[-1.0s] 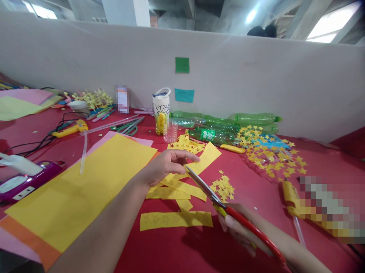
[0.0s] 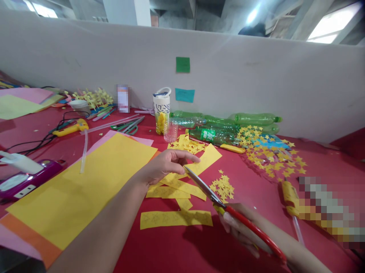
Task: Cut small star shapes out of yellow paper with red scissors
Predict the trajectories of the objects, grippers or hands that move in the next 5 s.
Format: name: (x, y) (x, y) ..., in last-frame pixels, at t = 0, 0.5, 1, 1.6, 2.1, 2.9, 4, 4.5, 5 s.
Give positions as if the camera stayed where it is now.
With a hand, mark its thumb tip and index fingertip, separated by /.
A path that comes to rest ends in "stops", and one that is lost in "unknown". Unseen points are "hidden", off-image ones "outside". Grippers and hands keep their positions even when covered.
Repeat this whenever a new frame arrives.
red-handled scissors: (225, 207) (225, 207) (226, 202) (227, 199) (227, 199) (226, 200) (232, 188) (235, 188) (240, 185)
yellow paper strip with star cutouts: (202, 161) (202, 161) (200, 152) (199, 144) (198, 142) (201, 145) (192, 159) stops
small yellow paper star: hidden hidden hidden hidden hidden hidden (208, 197) (224, 201) (225, 195)
left hand: (185, 173)/(199, 162) (185, 174)/(199, 161) (190, 163)/(197, 151) (194, 159)/(197, 145) (194, 159)/(197, 145) (194, 162)/(199, 148) (209, 193)/(216, 163) (227, 207)/(226, 200) (223, 193)/(221, 199)
right hand: (221, 213)/(228, 232) (220, 212)/(229, 232) (222, 208)/(226, 225) (222, 205)/(225, 221) (221, 202)/(225, 223) (221, 205)/(225, 224) (218, 195)/(227, 207) (224, 199)/(228, 204) (226, 195)/(230, 199)

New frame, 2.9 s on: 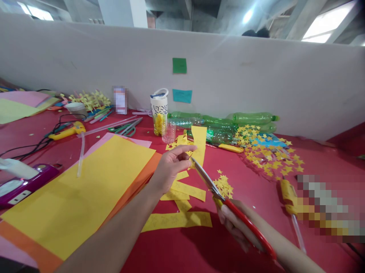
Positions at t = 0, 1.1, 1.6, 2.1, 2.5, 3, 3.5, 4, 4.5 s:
red-handled scissors: (225, 200) (230, 188) (233, 188) (238, 185) (237, 186) (238, 191) (232, 192) (226, 203) (226, 203)
yellow paper strip with star cutouts: (198, 146) (190, 159) (190, 159) (190, 159) (190, 159) (190, 159) hidden hidden hidden
small yellow paper star: hidden (207, 198) (222, 201) (223, 195) (211, 188) (223, 199) (201, 163) (194, 155) (194, 157)
left hand: (192, 162)/(197, 149) (208, 194)/(214, 164) (225, 207)/(225, 201) (222, 193)/(219, 200) (213, 180)/(212, 186) (222, 197)/(222, 205) (198, 162)/(200, 167) (191, 155)/(192, 163) (194, 157)/(195, 165)
right hand: (219, 205)/(224, 224) (216, 196)/(226, 208) (223, 199)/(227, 204) (224, 195)/(228, 199) (224, 192)/(235, 205) (224, 202)/(231, 207) (227, 202)/(229, 215) (221, 215)/(226, 228) (219, 210)/(232, 226)

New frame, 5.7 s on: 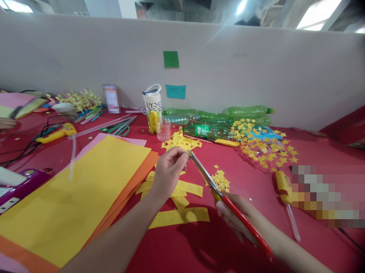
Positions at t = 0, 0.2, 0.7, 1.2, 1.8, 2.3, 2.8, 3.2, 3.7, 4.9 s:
red-handled scissors: (222, 197) (222, 197) (223, 197) (222, 197) (222, 198) (221, 197) (233, 176) (231, 178) (229, 179) (226, 182)
left hand: (187, 154)/(189, 161) (187, 154)/(189, 161) (187, 155)/(189, 161) (190, 157)/(191, 163) (191, 157)/(192, 165) (191, 157)/(192, 166) (205, 177)/(204, 183) (208, 180)/(209, 186) (187, 189)/(188, 187) (174, 166)/(171, 166)
right hand: (215, 199)/(225, 217) (213, 203)/(229, 216) (213, 203)/(229, 216) (214, 200)/(224, 216) (213, 201)/(222, 218) (210, 199)/(223, 216) (224, 178)/(229, 194) (219, 182)/(230, 197) (217, 185)/(232, 198) (216, 189)/(231, 199)

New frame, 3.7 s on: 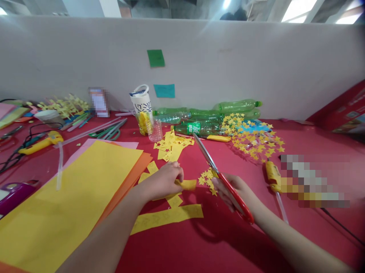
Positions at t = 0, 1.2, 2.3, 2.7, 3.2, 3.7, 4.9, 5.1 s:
red-handled scissors: (219, 174) (216, 177) (238, 156) (241, 157) (240, 158) (233, 162) (213, 187) (213, 187)
yellow paper strip with star cutouts: (175, 155) (171, 157) (204, 175) (207, 169) (207, 174) (193, 190) (172, 154) (171, 160)
left hand: (180, 188)/(181, 185) (167, 166)/(164, 167) (197, 172)/(199, 176) (179, 162)/(179, 161) (200, 177)/(198, 178) (194, 174)/(203, 181) (177, 153)/(176, 161) (180, 155)/(180, 163)
right hand: (207, 181)/(222, 192) (206, 185)/(222, 193) (217, 170)/(227, 185) (219, 168)/(228, 182) (217, 170)/(225, 189) (215, 175)/(221, 180) (204, 199)/(221, 203) (204, 198)/(219, 203)

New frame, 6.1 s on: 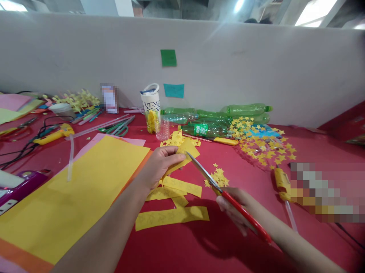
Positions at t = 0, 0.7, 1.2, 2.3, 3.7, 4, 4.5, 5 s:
red-handled scissors: (222, 193) (222, 193) (221, 193) (222, 193) (222, 191) (221, 191) (229, 186) (223, 193)
yellow paper strip with star cutouts: (179, 160) (178, 162) (178, 162) (193, 174) (182, 161) (183, 162) (190, 154) (165, 147)
left hand: (187, 156)/(184, 160) (187, 159)/(182, 164) (187, 159)/(182, 164) (190, 155)/(186, 166) (186, 152)/(186, 154) (186, 154)/(188, 154) (203, 163)/(209, 182) (186, 149)/(191, 165)
right hand: (214, 196)/(225, 211) (212, 197)/(227, 212) (210, 198)/(228, 212) (215, 198)/(220, 212) (212, 193)/(221, 210) (212, 193)/(221, 209) (221, 186)/(220, 209) (215, 196)/(221, 211)

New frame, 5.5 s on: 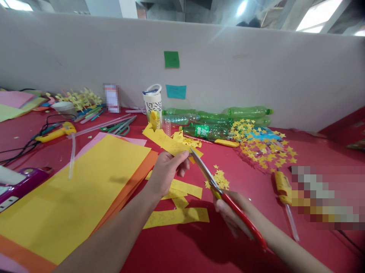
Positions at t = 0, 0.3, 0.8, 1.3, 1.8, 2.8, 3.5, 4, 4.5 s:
yellow paper strip with star cutouts: (170, 144) (170, 144) (170, 141) (169, 139) (166, 151) (173, 163) (172, 146) (175, 157) (174, 144)
left hand: (188, 152)/(190, 167) (188, 152)/(189, 167) (187, 152)/(186, 165) (187, 152)/(183, 168) (185, 152)/(184, 170) (192, 156)/(192, 177) (190, 152)/(193, 168) (193, 157)/(200, 167) (190, 153)/(192, 163)

